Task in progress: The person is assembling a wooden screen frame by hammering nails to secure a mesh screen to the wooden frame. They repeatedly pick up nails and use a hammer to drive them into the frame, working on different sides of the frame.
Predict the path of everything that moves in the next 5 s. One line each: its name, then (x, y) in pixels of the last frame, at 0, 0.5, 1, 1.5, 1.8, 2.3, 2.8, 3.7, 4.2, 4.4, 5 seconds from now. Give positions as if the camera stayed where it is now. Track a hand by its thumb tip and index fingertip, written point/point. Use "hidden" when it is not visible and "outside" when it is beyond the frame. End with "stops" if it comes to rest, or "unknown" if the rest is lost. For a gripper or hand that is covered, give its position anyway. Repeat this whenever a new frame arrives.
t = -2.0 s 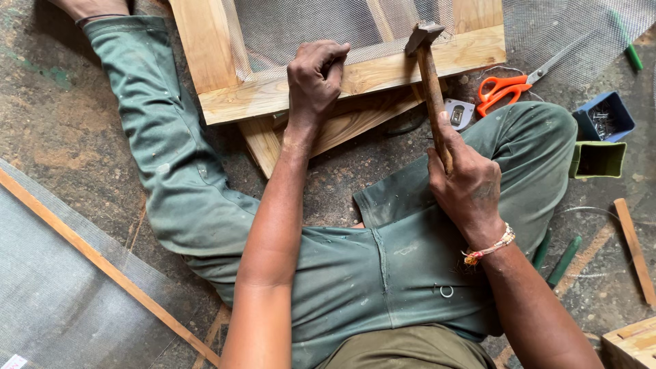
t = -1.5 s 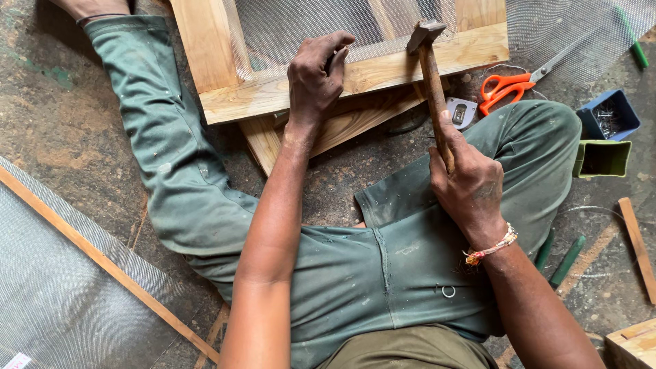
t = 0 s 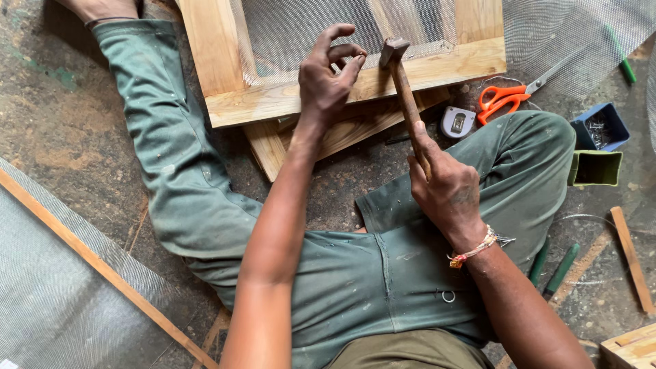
wooden-handled hammer: (407, 99) (412, 93) (403, 97) (415, 83) (409, 89) (410, 97) (406, 101) stops
left hand: (358, 55)/(348, 24) (411, 124)/(415, 95) (629, 181)/(654, 156) (502, 217)/(500, 216) (489, 221)/(490, 223) (481, 210)/(480, 221) (516, 220)/(528, 214) (352, 63)/(358, 56) (355, 63)/(360, 45) (359, 64)/(359, 42) (358, 60)/(354, 30)
right hand: (412, 156)/(420, 118) (418, 158)/(421, 123) (421, 182)/(426, 149) (419, 182)/(427, 146) (418, 180)/(426, 142) (414, 164)/(423, 124) (406, 165)/(421, 124) stops

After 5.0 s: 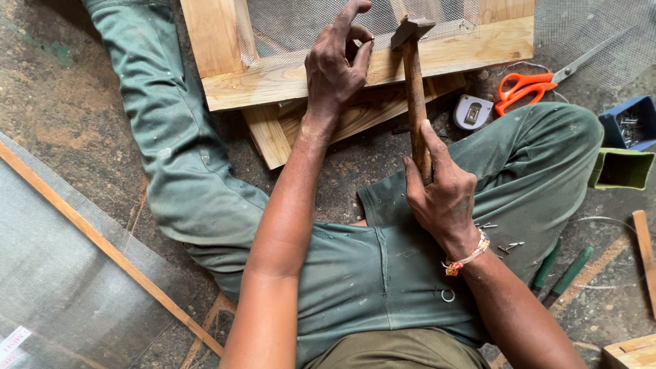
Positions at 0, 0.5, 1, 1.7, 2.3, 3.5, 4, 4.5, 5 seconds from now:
wooden-handled hammer: (414, 90) (409, 84) (398, 84) (407, 82) (391, 90) (382, 99) (381, 94) (391, 77) (383, 102)
left hand: (368, 38)/(364, 5) (366, 38)/(359, 5) (367, 40)/(357, 6) (362, 72)/(340, 40) (355, 92)/(338, 53) (355, 89)/(338, 49) (354, 88)/(336, 50) (353, 89)/(339, 49) (333, 73)/(297, 39)
right hand: (406, 158)/(427, 117) (403, 156)/(424, 116) (399, 155)/(410, 113) (406, 154)/(419, 114) (397, 155)/(404, 120) (382, 160)/(398, 118) (385, 159)/(394, 122) (393, 147)/(393, 124) (390, 166)/(394, 129)

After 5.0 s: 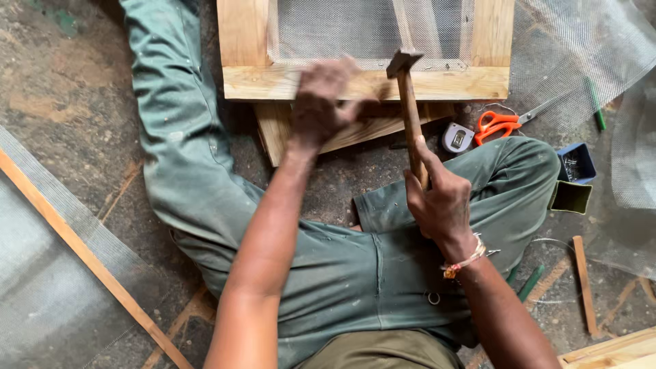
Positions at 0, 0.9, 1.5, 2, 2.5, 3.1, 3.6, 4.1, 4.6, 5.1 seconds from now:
wooden-handled hammer: (409, 113) (393, 142) (378, 139) (374, 142) (377, 136) (407, 135) (411, 128) (409, 130) (408, 119) (405, 118)
wooden frame with mesh screen: (367, 29) (382, 40) (396, 42) stops
left hand: (354, 86)/(328, 51) (313, 89)/(251, 89) (447, 229)/(449, 228) (447, 235)/(446, 236) (470, 207)/(469, 199) (360, 89)/(362, 80) (363, 74)/(362, 73) (358, 73)/(354, 75) (361, 71)/(355, 74) (371, 72)/(364, 72)
right hand: (407, 170)/(419, 136) (393, 197)/(405, 159) (389, 210)/(394, 185) (381, 204)/(386, 175) (374, 218)/(380, 204) (397, 193)/(421, 156) (400, 187)/(426, 151) (399, 189)/(423, 152) (400, 180)/(417, 142) (399, 179)/(414, 142)

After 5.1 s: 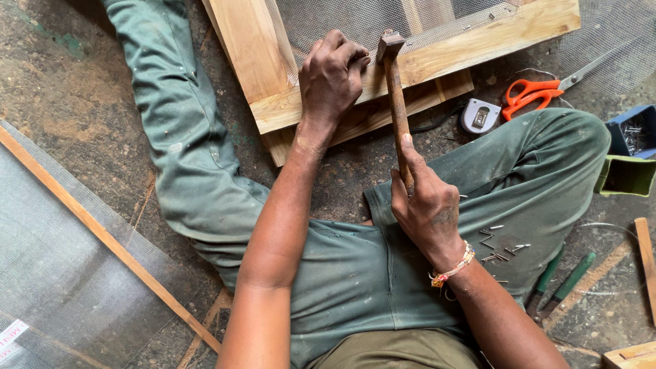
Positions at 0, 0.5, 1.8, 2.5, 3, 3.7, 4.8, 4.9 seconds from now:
wooden-handled hammer: (398, 108) (396, 107) (396, 102) (382, 109) (382, 115) (405, 105) (388, 99) (391, 90)
left hand: (366, 56)/(360, 57) (360, 57)/(358, 59) (361, 108)/(342, 70) (352, 107)/(339, 71) (358, 104)/(340, 81) (356, 107)/(340, 89) (357, 102)/(338, 84) (356, 103)/(335, 82)
right hand: (396, 172)/(407, 134) (395, 170)/(405, 133) (395, 170)/(409, 137) (386, 174)/(392, 135) (385, 175)/(394, 134) (401, 165)/(422, 121) (400, 167)/(399, 137) (398, 164)/(401, 142)

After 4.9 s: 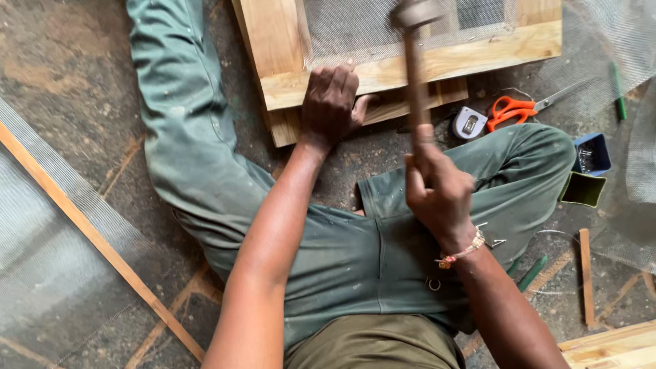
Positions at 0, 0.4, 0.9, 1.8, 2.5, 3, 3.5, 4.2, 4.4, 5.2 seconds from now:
wooden-handled hammer: (416, 87) (406, 113) (412, 109) (421, 117) (419, 116) (419, 117) (419, 117) (398, 109) (380, 112) (386, 105)
left hand: (365, 101)/(351, 77) (369, 88)/(372, 72) (473, 185)/(470, 194) (343, 60)/(344, 50) (336, 68)/(341, 65) (336, 64)/(342, 63) (338, 66)/(345, 52) (340, 62)/(338, 37) (339, 57)/(339, 43) (316, 46)/(270, 16)
right hand: (411, 157)/(422, 134) (404, 179)/(415, 139) (405, 206)/(414, 176) (410, 180)/(435, 141) (407, 179)/(433, 141) (405, 180)/(432, 141) (406, 180)/(432, 141) (395, 177)/(419, 135) (386, 176)/(398, 132) (389, 173)/(405, 133)

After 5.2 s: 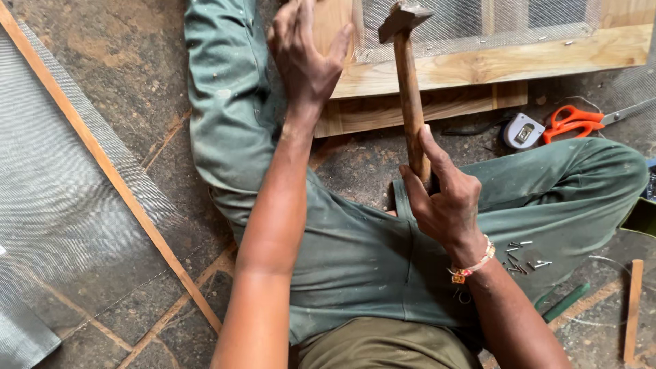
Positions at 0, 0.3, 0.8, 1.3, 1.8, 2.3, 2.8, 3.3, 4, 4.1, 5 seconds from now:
wooden-handled hammer: (410, 97) (412, 97) (388, 105) (415, 93) (418, 108) (397, 110) (386, 110) (394, 107) (430, 194) (432, 194) (524, 221)
wooden frame with mesh screen: (474, 23) (474, 23) (474, 23) (474, 23) (474, 23) (474, 23) (474, 23) (474, 23) hidden hidden outside
left hand: (347, 29)/outside (359, 38)/outside (360, 37)/outside (356, 41)/(304, 3) (350, 33)/outside (334, 24)/outside (329, 27)/outside (337, 14)/outside unknown
right hand: (404, 169)/(426, 128) (400, 168)/(424, 127) (387, 174)/(400, 137) (401, 162)/(424, 133) (406, 168)/(433, 128) (395, 169)/(416, 129) (395, 171)/(401, 139) (407, 172)/(409, 134) (430, 231)/(436, 192) (436, 232)/(440, 194) (517, 237)/(525, 203)

